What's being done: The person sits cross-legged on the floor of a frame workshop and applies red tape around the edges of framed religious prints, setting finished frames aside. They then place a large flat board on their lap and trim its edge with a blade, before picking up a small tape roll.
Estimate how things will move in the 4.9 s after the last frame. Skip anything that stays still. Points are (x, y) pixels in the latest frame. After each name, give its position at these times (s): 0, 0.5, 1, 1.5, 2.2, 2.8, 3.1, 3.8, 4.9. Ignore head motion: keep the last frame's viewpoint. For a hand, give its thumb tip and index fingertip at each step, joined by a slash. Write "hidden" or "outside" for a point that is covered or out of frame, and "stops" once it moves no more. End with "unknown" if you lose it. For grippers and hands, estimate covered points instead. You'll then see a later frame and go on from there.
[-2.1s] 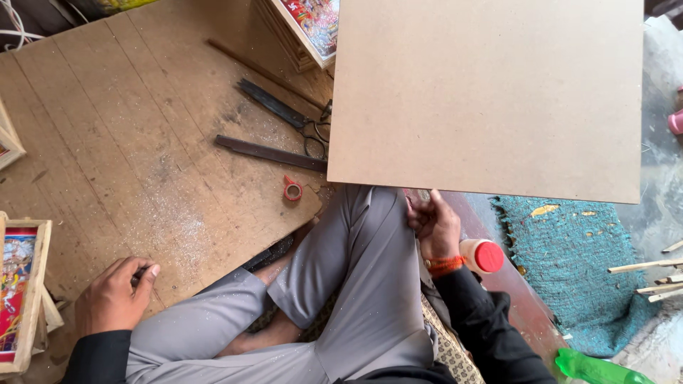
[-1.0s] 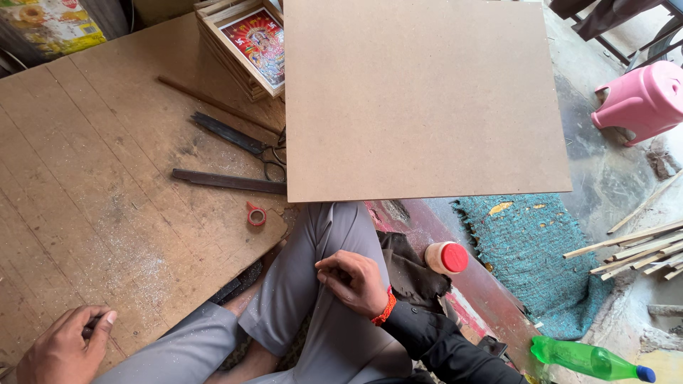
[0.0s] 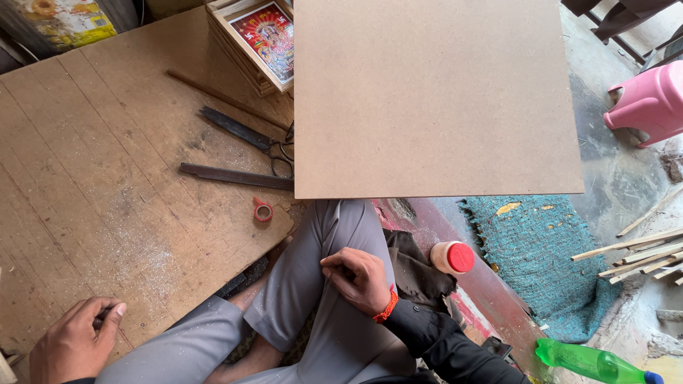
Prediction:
left hand: (121, 311)/(111, 309) (121, 311)/(111, 308) (121, 313)/(112, 309) (123, 314)/(117, 309) (128, 308)/(106, 290) (123, 315)/(110, 290) (122, 312)/(108, 294) (122, 313)/(109, 299) (142, 305)/(129, 286)

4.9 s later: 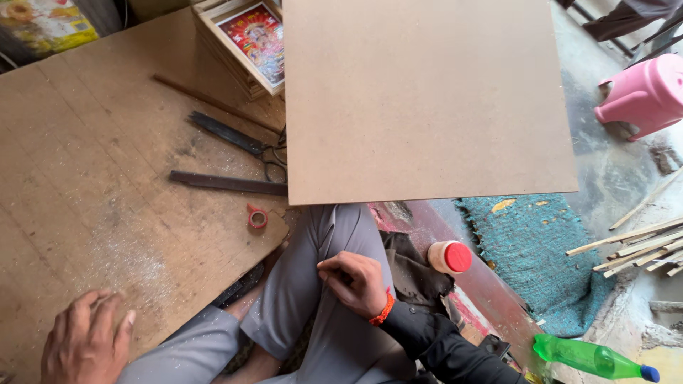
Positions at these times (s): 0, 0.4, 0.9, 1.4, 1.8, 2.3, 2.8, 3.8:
left hand: (135, 319)/(121, 300) (134, 313)/(124, 301) (134, 307)/(124, 291) (129, 311)/(119, 295) (119, 316)/(104, 301) (121, 316)/(108, 301) (127, 317)/(117, 303) unknown
right hand: (326, 271)/(323, 265) (338, 237)/(337, 230) (336, 233)/(336, 228) (437, 199)/(416, 181) (524, 180)/(497, 154) (599, 172)/(563, 162) (592, 142)/(583, 142) (555, 130)/(560, 140)

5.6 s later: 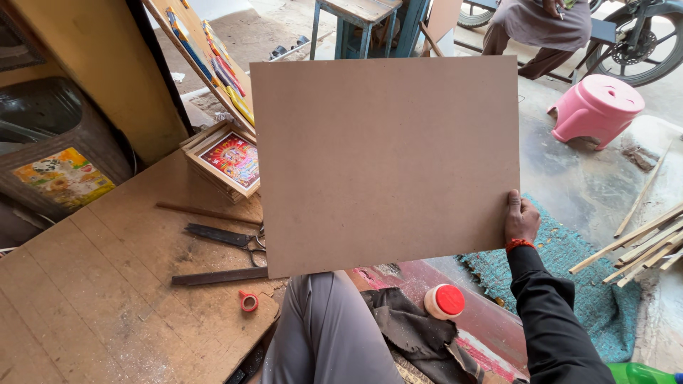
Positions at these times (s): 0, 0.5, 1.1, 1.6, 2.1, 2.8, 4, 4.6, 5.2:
large brown fibreboard: (388, 162) (309, 182) (213, 206) (133, 313) (157, 323) (106, 323) (131, 326) (130, 357) (130, 357)
large black scissors: (241, 241) (241, 241) hidden hidden hidden hidden (254, 237) (315, 221) (345, 364)
small triangular metal hanger: hidden hidden hidden hidden (312, 292) (250, 314) (282, 329) (280, 338) (280, 338)
left hand: (165, 375)/(155, 367) outside (263, 361)/(251, 314) outside outside outside outside outside (339, 356)/(343, 350)

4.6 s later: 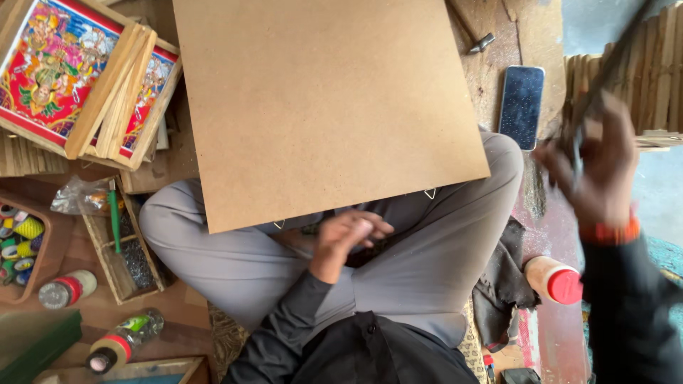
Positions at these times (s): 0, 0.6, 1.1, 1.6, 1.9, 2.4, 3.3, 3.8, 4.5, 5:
large brown fibreboard: (326, 91) (326, 91) (338, 126) (332, 126) (328, 128) (324, 127) (328, 131) (328, 129) stops
large black scissors: (589, 107) (464, 269) (503, 250) (493, 239) (491, 242) (507, 242) (492, 247) (492, 244) (493, 242) (502, 244)
left hand: (368, 223)/(381, 218) (467, 260)/(467, 253) (391, 195)/(409, 193) (395, 184)/(400, 179) (397, 184)/(408, 181) (399, 185)/(412, 184) (398, 182)/(409, 180) stops
right hand: (539, 154)/(577, 100) (475, 259)/(457, 233) (462, 225)/(468, 207) (455, 212)/(458, 201) (454, 215)/(451, 206) (459, 213)/(454, 204) (441, 241)/(444, 198) (452, 242)/(442, 199) (451, 241)/(440, 198) (458, 243)/(450, 199)

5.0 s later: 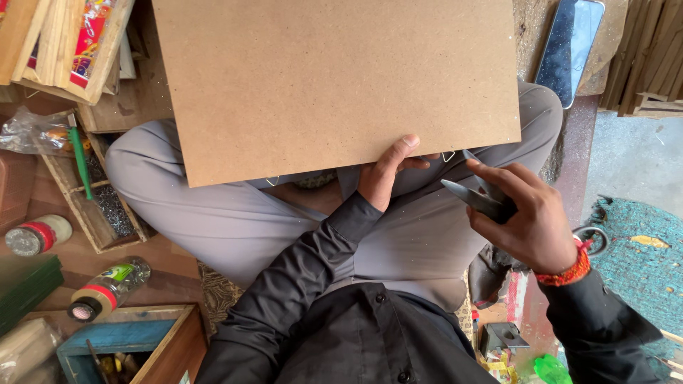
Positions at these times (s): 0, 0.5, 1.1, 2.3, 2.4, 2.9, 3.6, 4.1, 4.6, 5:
large brown fibreboard: (338, 64) (337, 62) (337, 57) (337, 51) (337, 51) (313, 65) stops
large black scissors: (523, 217) (521, 206) (513, 208) (541, 196) (555, 197) (471, 232) (356, 213) (350, 209) (349, 218) (353, 220)
left hand: (412, 139)/(422, 133) (433, 145)/(441, 148) (415, 146)/(440, 156) (443, 145)/(446, 147) (445, 145)/(446, 147) (420, 135)/(418, 133) (54, 203)/(51, 200) (101, 215)/(90, 206) (261, 171)/(241, 139) (238, 150)/(213, 129)
right hand: (472, 211)/(471, 161) (474, 204)/(462, 157) (470, 203)/(459, 159) (481, 188)/(449, 155) (483, 179)/(449, 152) (439, 222)/(407, 184) (331, 210)/(301, 176) (328, 210)/(298, 176) (324, 214)/(292, 177) (329, 216)/(297, 180)

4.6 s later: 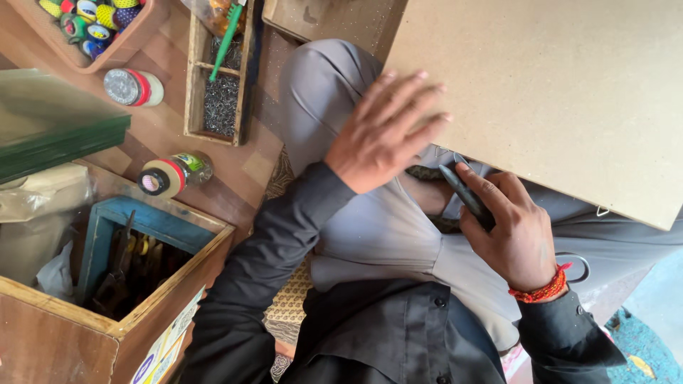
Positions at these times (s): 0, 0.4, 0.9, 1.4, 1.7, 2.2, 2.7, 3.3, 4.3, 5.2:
large brown fibreboard: (555, 75) (555, 75) (545, 90) (544, 91) (542, 93) (547, 85) (553, 88) (564, 85) (565, 79) (565, 79)
large black scissors: (498, 226) (498, 230) (499, 230) (497, 227) (495, 223) (467, 211) (495, 217) (479, 222) (642, 264) (546, 275)
small triangular metal hanger: (460, 158) (460, 158) (460, 158) (460, 158) (460, 158) (460, 158) (460, 158) (460, 158) (460, 158) (507, 228)
small triangular metal hanger: (603, 211) (603, 211) (603, 211) (603, 211) (603, 211) (603, 211) (603, 211) (603, 211) (603, 211) (525, 238)
left hand: (427, 144)/(444, 108) (433, 116)/(427, 86) (431, 74)/(403, 8) (432, 74)/(406, 13) (428, 74)/(405, 11) (432, 72)/(409, 12) (442, 119)/(424, 23) (444, 149)/(446, 145) (427, 162)/(422, 159) (485, 230)/(482, 224)
right hand: (465, 211)/(461, 165) (466, 215)/(462, 169) (470, 212)/(463, 166) (472, 211)/(465, 161) (468, 211)/(458, 160) (455, 205)/(460, 159) (462, 206)/(458, 155) (455, 205)/(456, 154) (610, 225)/(636, 223) (518, 250)/(526, 215)

